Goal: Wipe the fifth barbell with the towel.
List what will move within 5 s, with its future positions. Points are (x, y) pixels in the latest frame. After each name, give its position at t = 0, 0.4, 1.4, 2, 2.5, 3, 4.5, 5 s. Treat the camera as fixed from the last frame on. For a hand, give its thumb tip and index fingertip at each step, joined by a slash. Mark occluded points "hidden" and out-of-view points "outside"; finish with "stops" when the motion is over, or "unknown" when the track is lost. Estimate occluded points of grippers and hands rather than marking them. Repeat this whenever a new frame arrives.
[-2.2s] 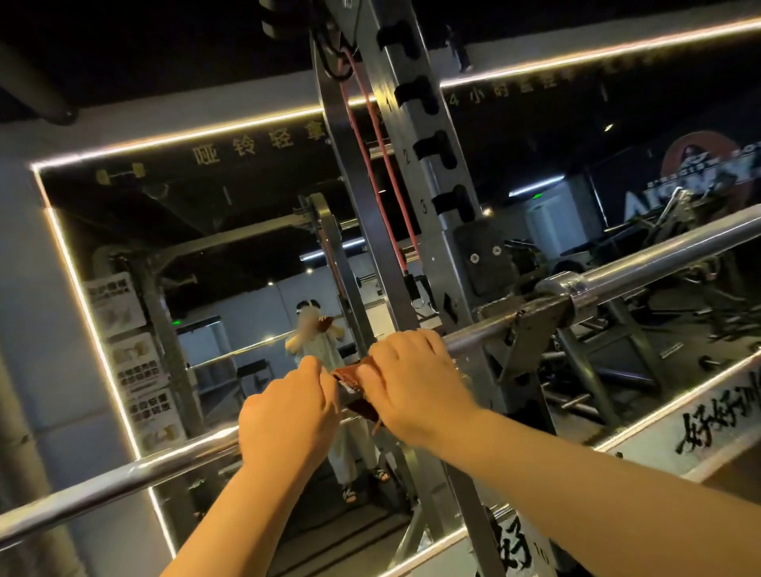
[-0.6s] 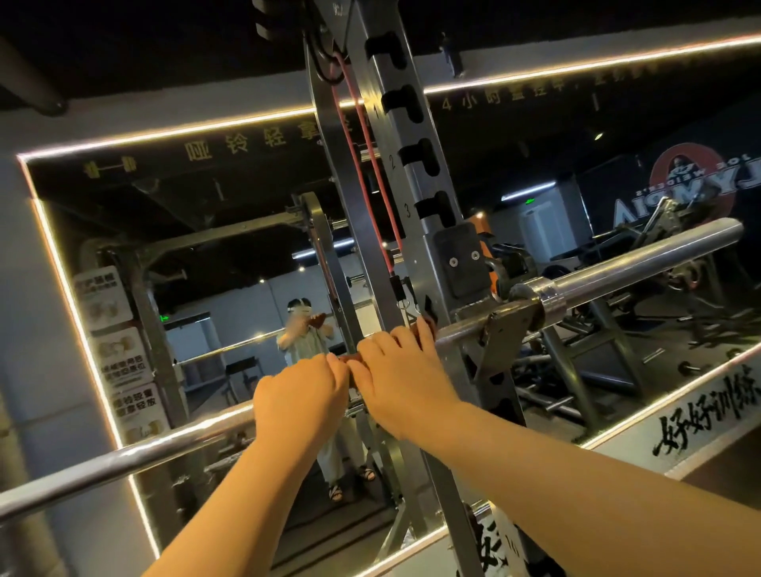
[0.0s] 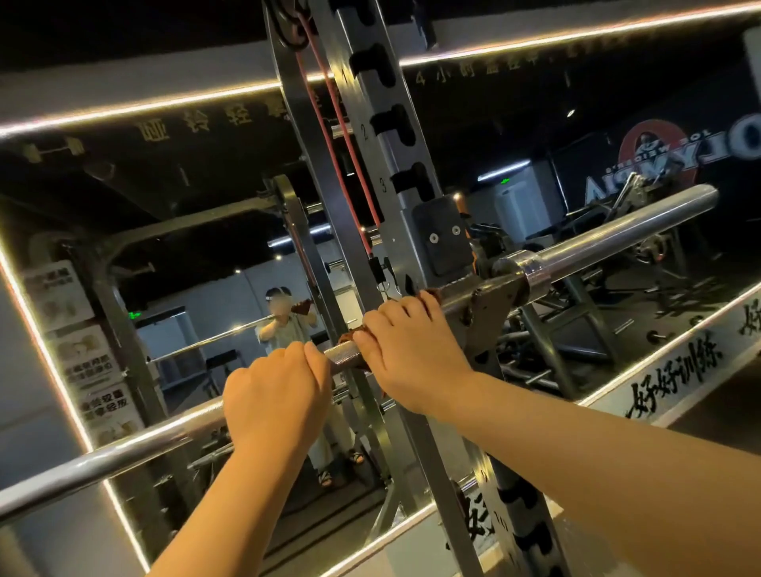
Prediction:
orange towel: (354, 340) (358, 337) (380, 340) (330, 356) (273, 372) (248, 406) (50, 477) (11, 485)
left hand: (311, 357)/(301, 385) (316, 358)/(303, 379) (311, 351)/(302, 383) (309, 353)/(301, 367) (236, 389)/(225, 416) (234, 367)/(241, 363) (40, 478)/(54, 465) (133, 422)/(139, 440)
right hand: (363, 330)/(370, 334) (368, 332)/(370, 330) (387, 316)/(391, 323) (336, 354)/(336, 345) (268, 385)/(272, 379) (235, 371)/(212, 377) (189, 380)/(232, 403) (156, 401)/(190, 392)

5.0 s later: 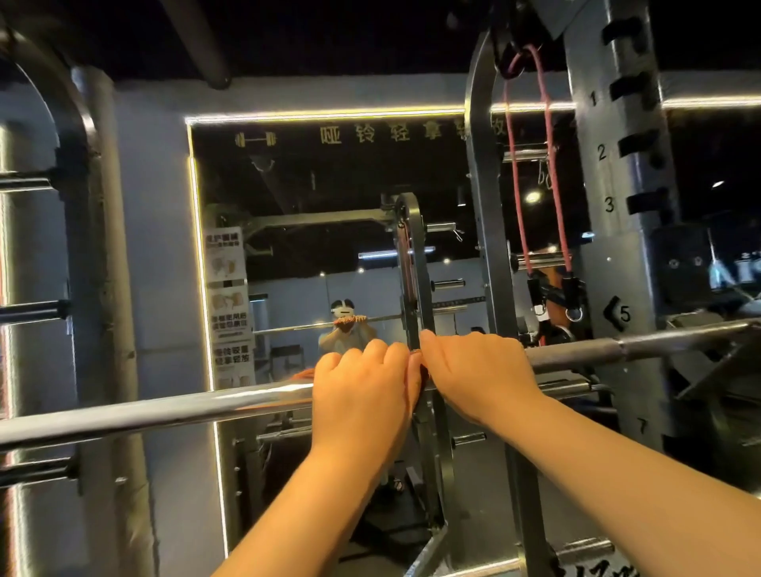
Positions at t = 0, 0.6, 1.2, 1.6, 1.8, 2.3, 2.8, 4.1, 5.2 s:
orange towel: (312, 377) (306, 375) (316, 374) (390, 420) (365, 374) (391, 416) (361, 380) (344, 381) (330, 399)
left hand: (417, 354)/(395, 374) (419, 346)/(398, 374) (417, 370)/(405, 369) (411, 337)/(395, 366) (419, 346)/(400, 369) (425, 337)/(403, 372) (426, 418)/(432, 353) (438, 377)/(435, 351) (402, 358)/(404, 355)
right hand: (421, 344)/(431, 347) (420, 351)/(438, 359) (426, 341)/(442, 369) (423, 346)/(434, 356) (455, 347)/(458, 350) (461, 347)/(461, 350) (450, 349)/(458, 349) (447, 345)/(458, 353) (445, 360)/(454, 361)

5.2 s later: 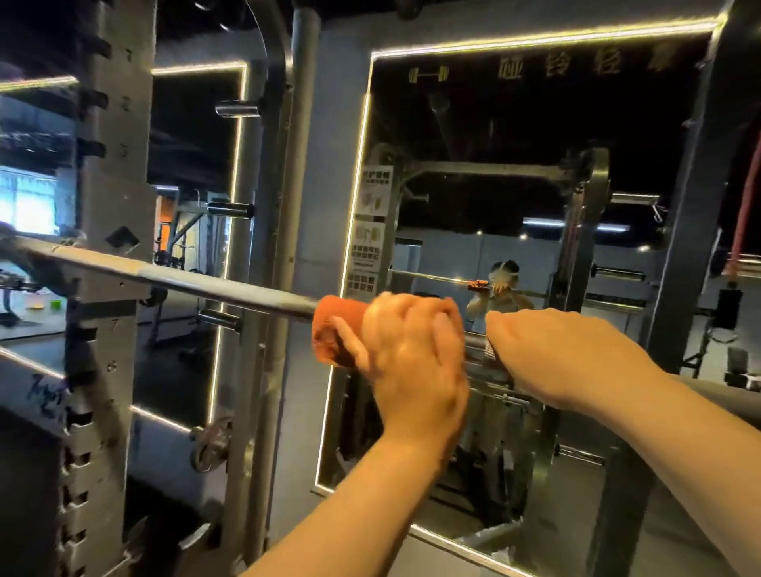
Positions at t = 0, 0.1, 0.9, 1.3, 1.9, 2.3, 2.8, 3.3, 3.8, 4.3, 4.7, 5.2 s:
orange towel: (351, 328) (385, 338) (347, 310) (306, 308) (277, 304) (185, 283) (231, 286) (191, 288) (116, 260) (169, 272) (215, 283) (189, 287)
left hand: (435, 315)/(446, 315) (488, 330)/(489, 320) (388, 316)/(389, 300) (389, 316)/(394, 303) (354, 307)/(364, 301) (227, 264)/(247, 272) (259, 291)/(271, 279) (255, 291)/(271, 289) (154, 253)/(159, 248) unknown
right hand: (494, 338)/(501, 342) (489, 345)/(494, 349) (493, 346)/(495, 342) (380, 322)/(390, 323) (377, 325)/(372, 296) (393, 327)/(378, 287) (302, 305)/(300, 286) (297, 318)/(274, 277) (290, 302)/(291, 294) (293, 312)/(278, 276) (282, 299)/(289, 281) (263, 272)/(290, 288)

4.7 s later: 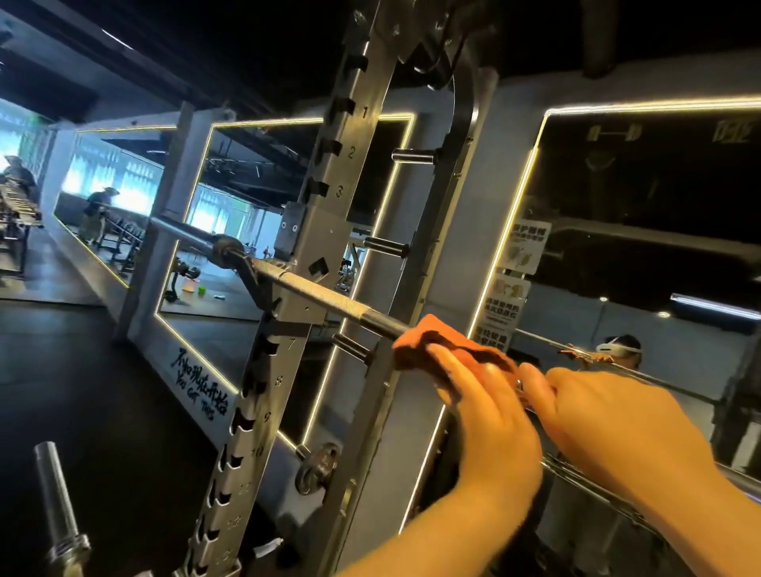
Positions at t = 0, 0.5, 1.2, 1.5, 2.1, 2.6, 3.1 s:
orange towel: (442, 347) (417, 346) (412, 331) (408, 346) (426, 359) (423, 337) (404, 335)
left hand: (434, 386)/(408, 364) (418, 331)/(398, 328) (394, 317)/(363, 308) (418, 318)/(375, 295) (467, 343)/(439, 311) (449, 325)/(405, 301) (420, 316)/(379, 302)
right hand: (527, 388)/(537, 369) (528, 359)/(545, 380) (530, 372)/(541, 380) (532, 382)/(535, 360) (528, 390)/(537, 354) (530, 376)/(542, 389) (535, 375)/(547, 370)

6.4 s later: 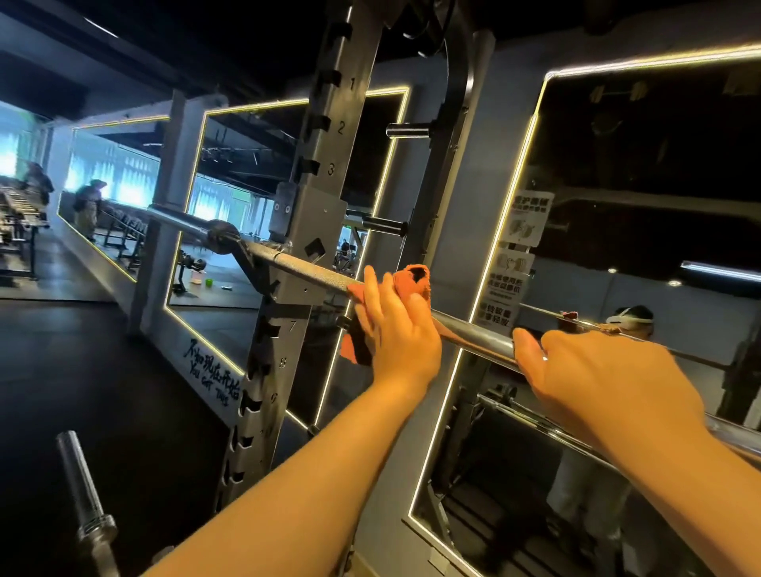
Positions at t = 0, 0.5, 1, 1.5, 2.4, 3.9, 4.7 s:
orange towel: (386, 303) (386, 306) (385, 309) (472, 316) (512, 338) (564, 348) (529, 355)

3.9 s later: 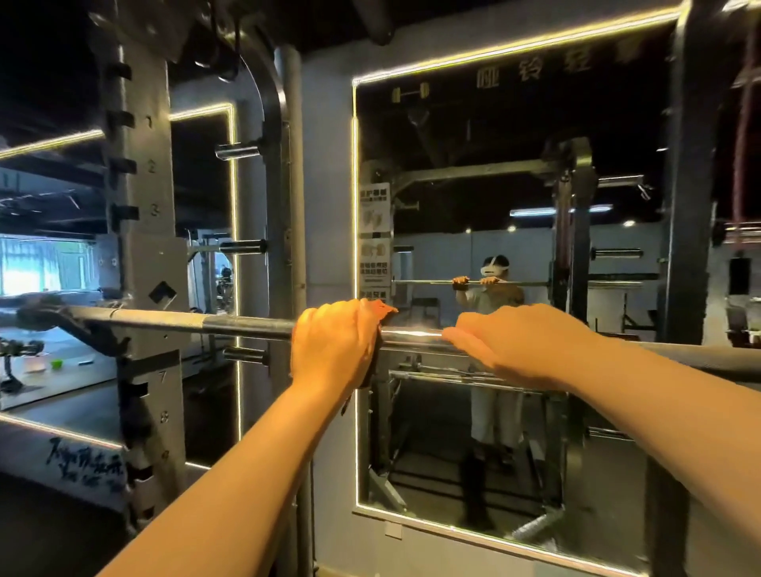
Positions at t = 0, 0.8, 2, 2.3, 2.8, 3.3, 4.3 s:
orange towel: (371, 316) (350, 330) (394, 328) (420, 359) (423, 351) (419, 342) (459, 334)
left hand: (383, 312)/(364, 329) (369, 313)/(372, 329) (410, 317)/(419, 318) (503, 349)/(483, 320) (499, 323)/(498, 328) (464, 313)/(466, 333) (451, 328)/(446, 327)
right hand: (447, 330)/(462, 341) (515, 326)/(505, 325) (538, 329)/(552, 343) (537, 331)/(556, 344) (541, 330)/(550, 344) (544, 322)/(553, 346) (550, 332)/(549, 345)

